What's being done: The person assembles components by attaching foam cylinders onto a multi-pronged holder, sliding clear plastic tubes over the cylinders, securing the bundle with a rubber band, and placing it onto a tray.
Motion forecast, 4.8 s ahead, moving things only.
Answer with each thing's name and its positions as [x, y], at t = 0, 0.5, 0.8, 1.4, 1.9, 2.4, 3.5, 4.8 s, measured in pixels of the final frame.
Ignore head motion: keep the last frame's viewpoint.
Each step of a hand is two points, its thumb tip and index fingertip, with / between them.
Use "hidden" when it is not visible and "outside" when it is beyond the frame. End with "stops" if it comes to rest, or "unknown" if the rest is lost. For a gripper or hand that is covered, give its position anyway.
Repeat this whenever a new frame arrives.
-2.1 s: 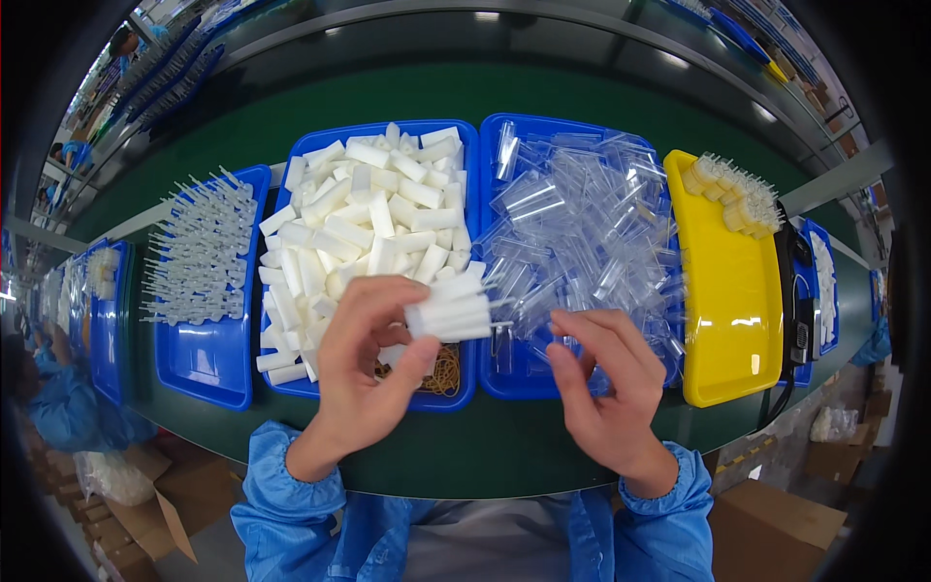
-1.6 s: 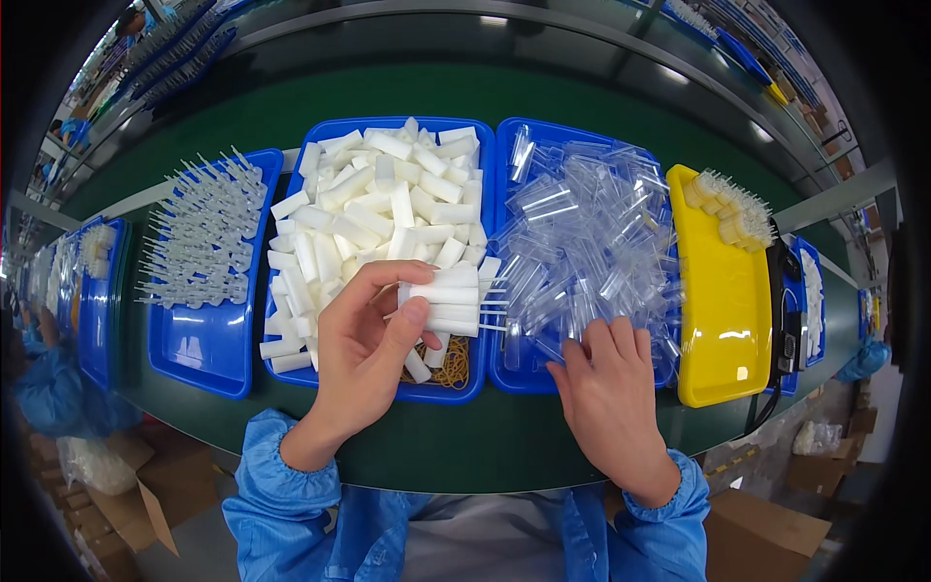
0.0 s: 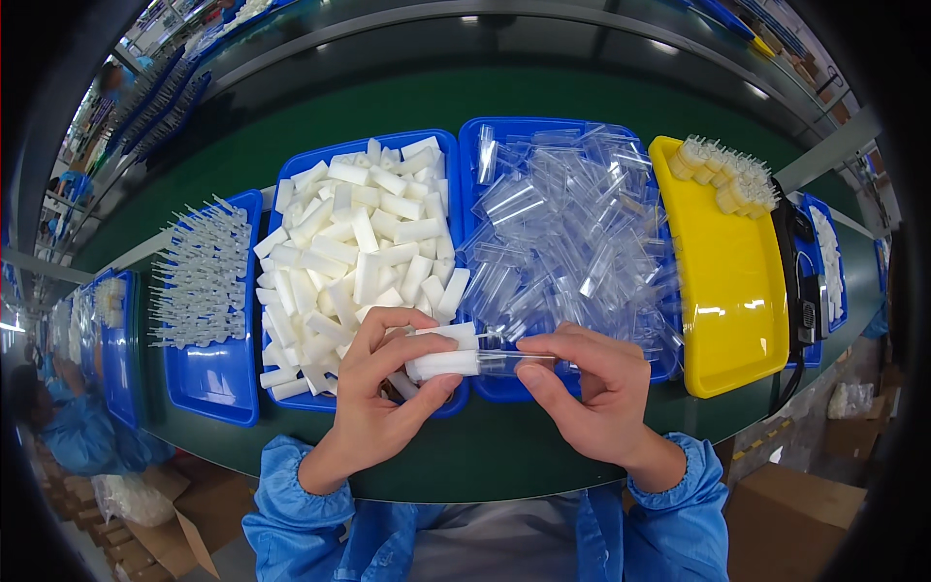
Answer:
pronged holder with white foam cylinders: [447, 354] [444, 353] [442, 354] [440, 355] [440, 356] [441, 356] [445, 355] [416, 334]
left hand: [455, 380]/[454, 346] [453, 374]/[450, 341] [457, 379]/[461, 347] [456, 383]/[460, 352] [457, 384]/[458, 352] [459, 382]/[461, 345] [393, 343]/[426, 300] [384, 324]/[403, 299]

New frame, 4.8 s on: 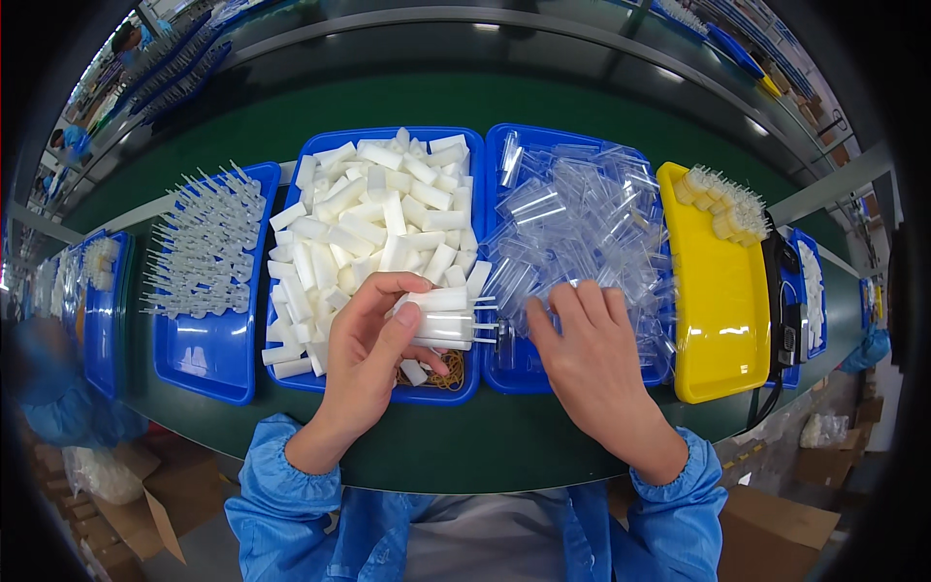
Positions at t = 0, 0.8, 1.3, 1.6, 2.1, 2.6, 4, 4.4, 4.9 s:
pronged holder with white foam cylinders: [439, 319] [462, 327] [469, 343] [465, 350] [461, 340] [460, 342] [456, 340] [455, 338] [479, 349]
clear plastic tube: hidden [550, 351] [554, 344] [534, 362] [529, 351] [525, 361] [518, 357] [516, 355] [513, 364]
left hand: [410, 305]/[427, 284] [454, 346]/[460, 298] [460, 368]/[471, 327] [472, 380]/[469, 339] [474, 375]/[473, 323] [472, 373]/[476, 336] [469, 370]/[478, 341] [464, 368]/[479, 338] [440, 344]/[471, 307]
right hand: [551, 341]/[545, 310] [546, 366]/[555, 338] [567, 354]/[556, 332] [546, 368]/[538, 350] [537, 359]/[538, 335] [531, 371]/[533, 339] [527, 376]/[533, 338] [524, 375]/[529, 340] [531, 384]/[537, 345]

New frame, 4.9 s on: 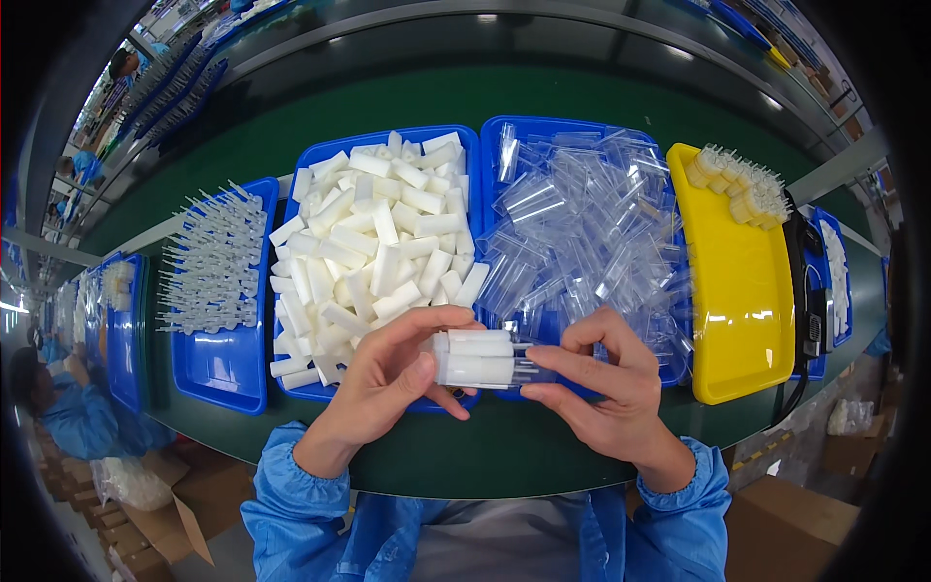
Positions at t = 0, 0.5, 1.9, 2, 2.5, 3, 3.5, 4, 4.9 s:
pronged holder with white foam cylinders: [476, 358] [447, 335] [462, 350] [462, 351] [458, 349] [461, 350] [467, 353] [491, 375] [442, 335]
clear plastic tube: hidden [547, 352] [527, 359] [526, 361] [523, 361] [526, 361] [532, 361] [499, 386] hidden
left hand: [432, 355]/[469, 314] [407, 321]/[439, 307] [469, 377]/[477, 338] [469, 378]/[477, 340] [468, 373]/[475, 341] [473, 379]/[478, 346] [414, 337]/[448, 295] [449, 367]/[489, 340] [429, 332]/[443, 304]
right hand: [532, 392]/[535, 353] [555, 371]/[563, 340] [541, 369]/[535, 340] [540, 371]/[536, 342] [537, 369]/[536, 342] [531, 367]/[525, 341] [537, 384]/[538, 342] [515, 408]/[512, 371] [555, 398]/[546, 362]

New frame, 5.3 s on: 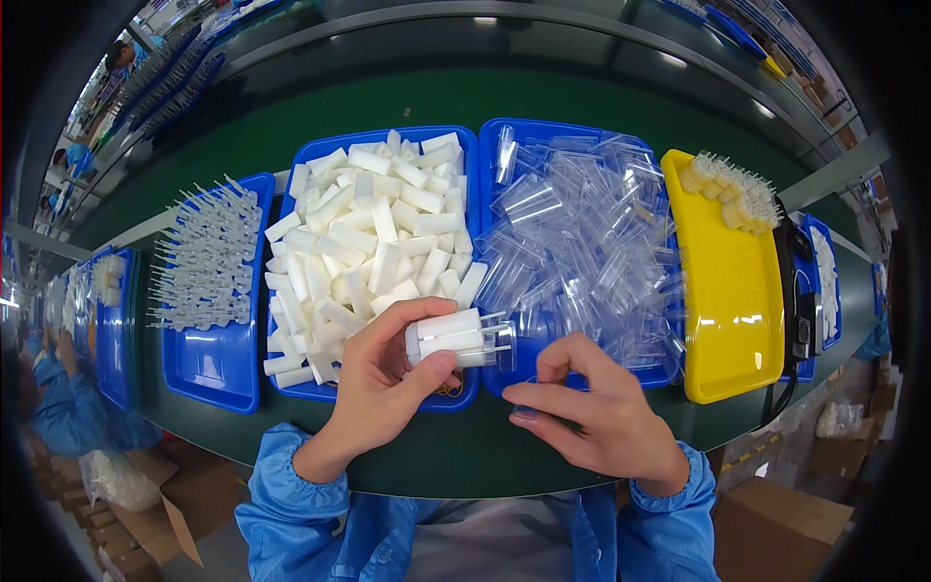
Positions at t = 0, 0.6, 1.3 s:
pronged holder with white foam cylinders: [448, 339] [456, 356] [456, 355]
clear plastic tube: [535, 412] [534, 356] [518, 362]
left hand: [452, 358]/[455, 309] [468, 380]/[469, 329] [471, 383]/[476, 337]
right hand: [531, 419]/[522, 391] [549, 370]/[545, 341] [541, 374]/[535, 344]

